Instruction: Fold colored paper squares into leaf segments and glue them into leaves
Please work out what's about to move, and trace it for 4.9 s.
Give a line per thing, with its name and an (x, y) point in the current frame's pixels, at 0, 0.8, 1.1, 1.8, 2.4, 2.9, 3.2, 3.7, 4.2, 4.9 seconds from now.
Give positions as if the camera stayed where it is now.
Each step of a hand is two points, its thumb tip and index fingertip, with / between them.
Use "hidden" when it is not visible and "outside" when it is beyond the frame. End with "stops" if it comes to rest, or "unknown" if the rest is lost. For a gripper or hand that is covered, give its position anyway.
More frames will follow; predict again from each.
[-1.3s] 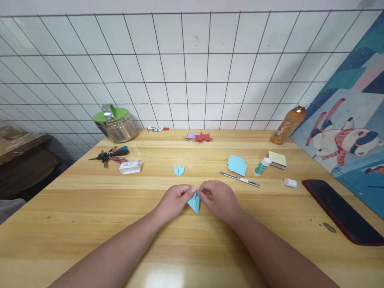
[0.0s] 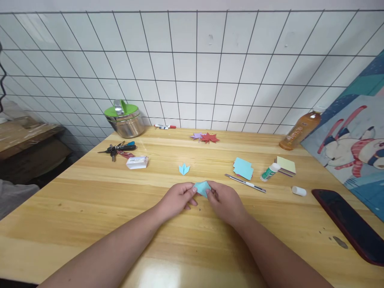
light blue folded paper: (202, 188) (198, 196) (200, 191) (201, 199) (199, 199) (199, 202) (202, 196) (204, 202) (202, 198) (200, 189)
left hand: (200, 189)/(201, 195) (201, 203)/(203, 187) (199, 192)/(201, 189) (200, 185)/(196, 196) (198, 185)/(194, 197) (201, 189)/(199, 196) (201, 190)/(200, 199) (204, 196)/(202, 203) (203, 192)/(201, 199) (197, 184)/(198, 187)
right hand: (208, 191)/(205, 194) (204, 194)/(203, 194) (207, 190)/(203, 184) (206, 193)/(203, 189) (206, 193)/(205, 198) (203, 193)/(202, 199) (205, 190)/(204, 194) (207, 188)/(204, 192) (205, 190)/(204, 193) (207, 196)/(202, 186)

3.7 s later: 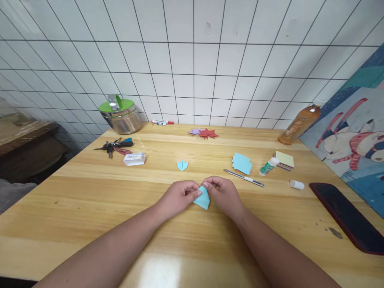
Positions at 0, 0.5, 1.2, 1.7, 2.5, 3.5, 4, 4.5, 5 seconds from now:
light blue folded paper: (203, 198) (201, 193) (199, 184) (197, 186) (199, 180) (202, 193) (199, 195) stops
left hand: (202, 192)/(201, 198) (201, 188)/(200, 194) (196, 180)/(197, 182) (197, 184)/(194, 182) (202, 187)/(200, 192) (202, 188)/(202, 194) (198, 186)/(200, 192) (200, 186)/(200, 194) (198, 186)/(197, 197)
right hand: (205, 183)/(203, 187) (203, 186)/(202, 188) (205, 191)/(201, 182) (202, 187)/(202, 186) (204, 181)/(205, 182) (205, 187)/(202, 186) (207, 190)/(197, 191) (207, 193)/(197, 196) (200, 189)/(200, 193)

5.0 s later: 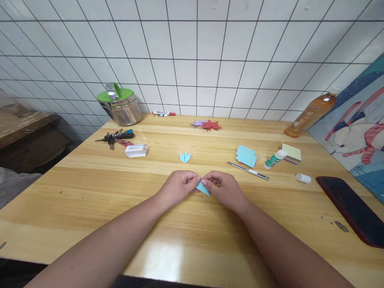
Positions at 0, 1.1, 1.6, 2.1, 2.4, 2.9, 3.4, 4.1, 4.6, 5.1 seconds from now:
light blue folded paper: (203, 188) (205, 189) (204, 186) (202, 182) (207, 185) (203, 172) (203, 171) (204, 169) (205, 172) (207, 177)
left hand: (201, 178)/(200, 189) (202, 181)/(201, 189) (200, 180)/(200, 185) (201, 178)/(200, 183) (206, 187)/(205, 192) (202, 177)/(199, 183) (203, 180)/(200, 186) (204, 179)/(202, 187) (203, 181)/(202, 189) (204, 186)/(203, 193)
right hand: (203, 181)/(202, 185) (205, 182)/(207, 186) (207, 177)/(207, 182) (205, 178)/(207, 181) (206, 179)/(204, 179) (209, 182)/(201, 181) (204, 177)/(206, 179) (204, 177)/(208, 166) (204, 179)/(209, 184) (204, 181)/(208, 185)

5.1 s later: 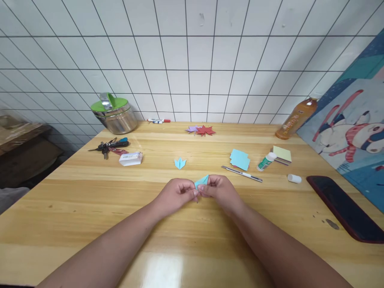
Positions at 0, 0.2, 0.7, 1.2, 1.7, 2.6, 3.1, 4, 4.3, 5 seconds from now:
light blue folded paper: (202, 182) (203, 180) (205, 183) (199, 178) (197, 183) (200, 183) (199, 187) (198, 186) (197, 185) (194, 179)
left hand: (199, 192)/(198, 199) (200, 191)/(199, 195) (201, 192)/(198, 200) (198, 186)/(195, 194) (196, 184)/(195, 188) (198, 189)/(200, 190) (197, 188)/(196, 189) (195, 192)/(191, 193) (198, 189)/(194, 188) (200, 185)/(197, 184)
right hand: (198, 186)/(203, 190) (199, 185)/(203, 187) (197, 187)/(198, 186) (200, 183)/(202, 182) (200, 185)/(201, 187) (202, 187)/(200, 182) (207, 190)/(199, 186) (208, 190)/(197, 185) (203, 188)/(196, 180) (204, 187)/(199, 187)

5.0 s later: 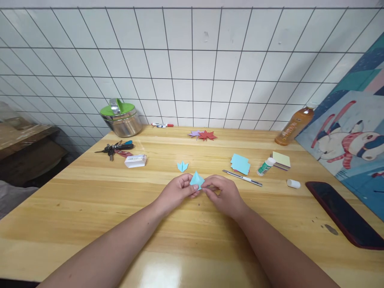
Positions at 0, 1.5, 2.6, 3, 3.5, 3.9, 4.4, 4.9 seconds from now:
left hand: (202, 187)/(199, 186) (205, 192)/(205, 190) (206, 192)/(207, 194) (205, 191)/(206, 194) (205, 189)/(206, 191) (204, 193)/(206, 190) (203, 190)/(202, 185) (205, 186)/(206, 191)
right hand: (206, 189)/(201, 189) (204, 187)/(203, 187) (203, 188)/(201, 187) (201, 188)/(204, 188) (203, 186)/(204, 187) (206, 187)/(202, 187) (206, 185)/(202, 179) (205, 181)/(206, 186)

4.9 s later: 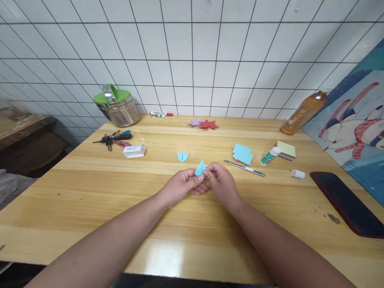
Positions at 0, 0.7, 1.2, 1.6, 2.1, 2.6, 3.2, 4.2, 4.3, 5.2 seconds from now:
light blue folded paper: (200, 169) (203, 176) (200, 168) (202, 176) (199, 173) (201, 171) (204, 182) (201, 182) (202, 182) (197, 178)
left hand: (205, 177)/(207, 181) (205, 183)/(202, 191) (202, 177)/(202, 182) (202, 183)/(197, 191) (197, 171)/(195, 173) (200, 174)/(200, 177) (201, 180)/(202, 185) (199, 180)/(199, 186) (199, 180)/(199, 185) (198, 174)/(197, 173)
right hand: (206, 171)/(206, 176) (207, 168)/(210, 176) (202, 174)/(204, 177) (205, 176)/(202, 171) (202, 177)/(205, 185) (206, 174)/(209, 182) (206, 171)/(206, 178) (207, 180)/(199, 169) (208, 179)/(201, 170) (208, 179)/(200, 176)

